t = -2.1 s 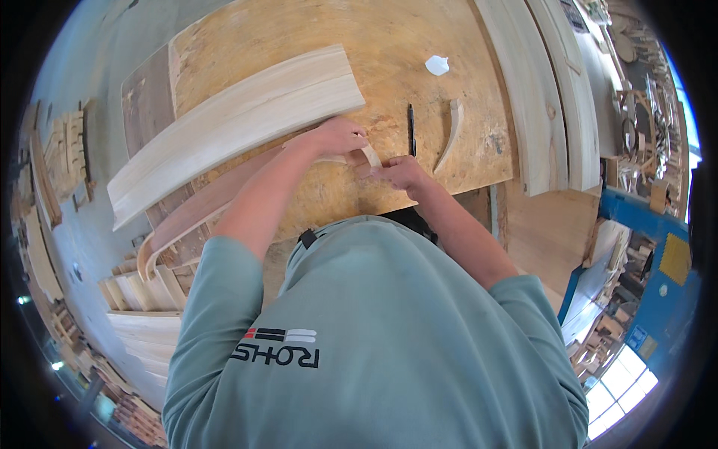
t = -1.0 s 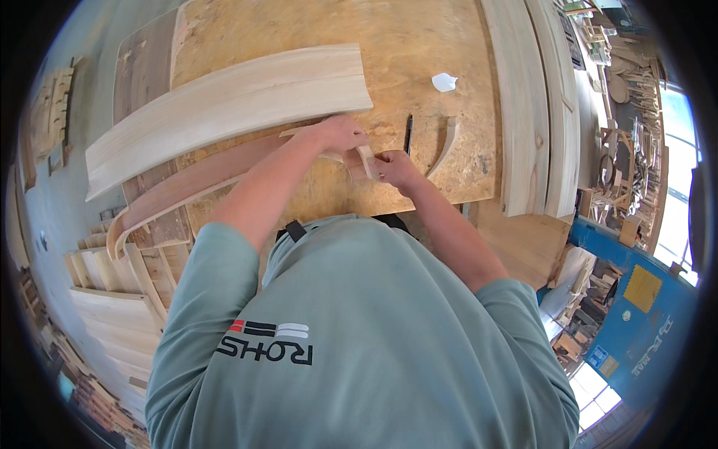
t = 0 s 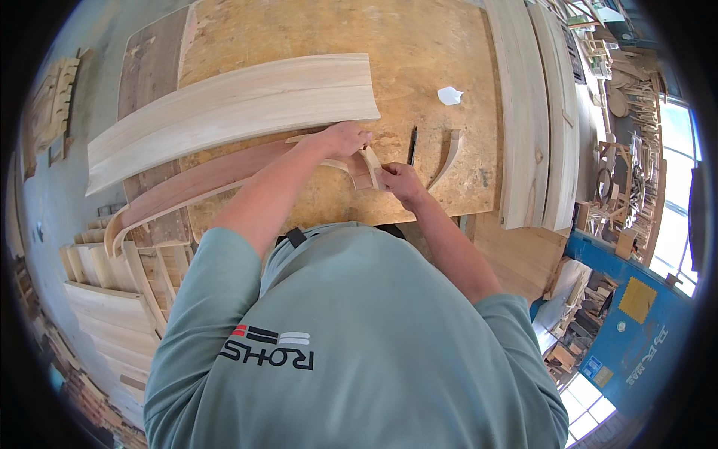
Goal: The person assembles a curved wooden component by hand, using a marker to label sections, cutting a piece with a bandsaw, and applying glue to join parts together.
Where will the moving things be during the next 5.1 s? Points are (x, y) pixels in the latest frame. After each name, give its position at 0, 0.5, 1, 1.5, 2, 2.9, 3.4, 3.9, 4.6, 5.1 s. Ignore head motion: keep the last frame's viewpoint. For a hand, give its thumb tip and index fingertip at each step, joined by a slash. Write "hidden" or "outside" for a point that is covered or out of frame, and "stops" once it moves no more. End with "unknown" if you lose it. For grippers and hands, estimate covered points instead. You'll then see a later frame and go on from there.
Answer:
short pale curved wood piece: (372, 165) (369, 165) (366, 172) (363, 170) (355, 166) (350, 170) (353, 169) (350, 167) (354, 166) (357, 171)
left hand: (369, 135)/(362, 146) (368, 138)/(361, 146) (366, 159)/(362, 156) (362, 155)/(355, 146) (351, 159)/(344, 143) (343, 165)/(342, 153) (349, 166)/(344, 154) stops
right hand: (375, 170)/(373, 174) (371, 170)/(369, 172) (368, 172)/(369, 176) (359, 166)/(363, 169) (356, 183)/(359, 184) (354, 191)/(358, 194) (355, 187)/(361, 196) (353, 181)/(361, 194) (358, 180)/(367, 190) (433, 97)/(448, 85)

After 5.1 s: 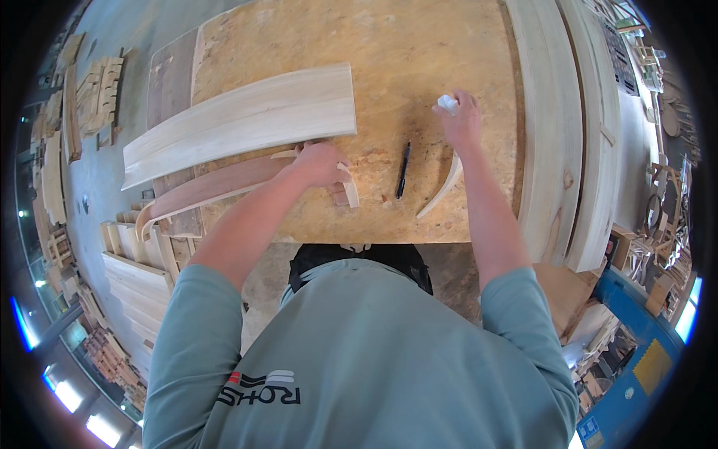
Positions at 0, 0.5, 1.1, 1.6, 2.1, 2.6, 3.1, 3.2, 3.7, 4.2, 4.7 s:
small white glue bottle: (448, 103) (377, 218) (333, 209) (336, 198) (338, 213) (336, 212) (336, 221) (337, 232) (441, 141) (438, 113) (439, 111)
left hand: (345, 180)/(344, 166) (353, 176)/(350, 163) (362, 174)/(349, 152) (360, 176)/(350, 152) (360, 175)/(345, 150) (358, 175)/(344, 149) (359, 174)/(348, 150) (359, 174)/(349, 150) (351, 175)/(345, 155) (344, 180)/(338, 157) (341, 179)/(335, 156)
right hand: (438, 107)/(456, 92) (371, 217)/(378, 207) (329, 208)/(341, 206) (337, 192)/(337, 196) (341, 205)/(340, 208) (341, 204)/(339, 209) (341, 217)/(340, 218) (343, 227)/(344, 225) (438, 146)/(447, 142) (432, 121)/(445, 110) (359, 191)/(374, 189)

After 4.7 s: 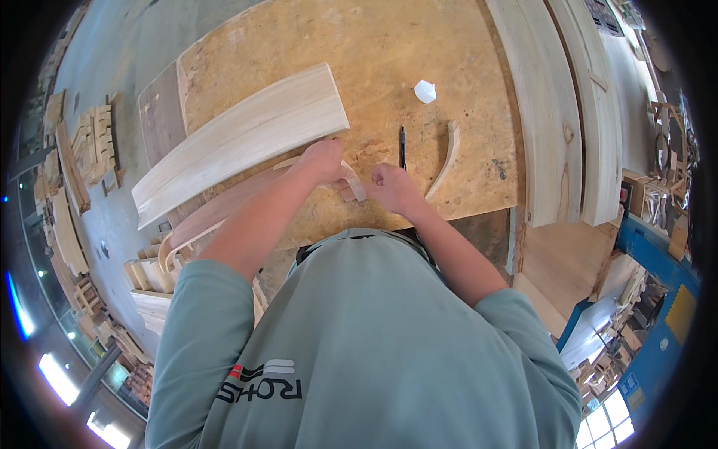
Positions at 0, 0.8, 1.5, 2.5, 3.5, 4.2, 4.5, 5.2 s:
short pale curved wood piece: (353, 182) (351, 173) (349, 172) (347, 174) (380, 188) stops
long curved reddish wooden component: (233, 202) (233, 202) (233, 202) (233, 202) (252, 201) (258, 199) stops
left hand: (346, 175)/(335, 154) (345, 184)/(337, 158) (349, 170)/(331, 150) (346, 175)/(325, 149) (290, 203)/(287, 198) (408, 274)/(392, 264) (471, 267)/(462, 263) (502, 256)/(498, 250)
right hand: (365, 184)/(379, 179) (347, 191)/(364, 184) (355, 182)/(373, 169) (349, 185)/(370, 178) (389, 201)/(401, 200) (439, 301)/(435, 304) (467, 319)/(462, 317) (483, 368)/(479, 366)

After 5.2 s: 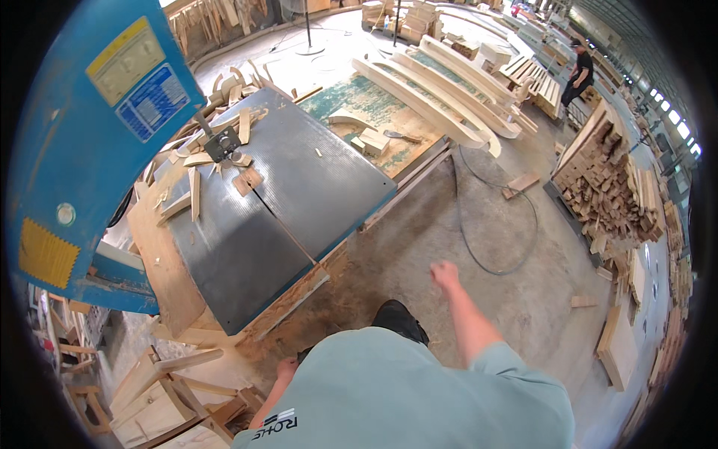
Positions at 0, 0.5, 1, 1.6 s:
small wood block: (374, 140) (377, 159) (380, 179) outside
left hand: (298, 362)/(298, 365) (361, 382)/(363, 386) (401, 382)/(405, 383) outside
right hand: (431, 267)/(432, 274) (350, 155)/(356, 152) (372, 182)/(368, 180) outside

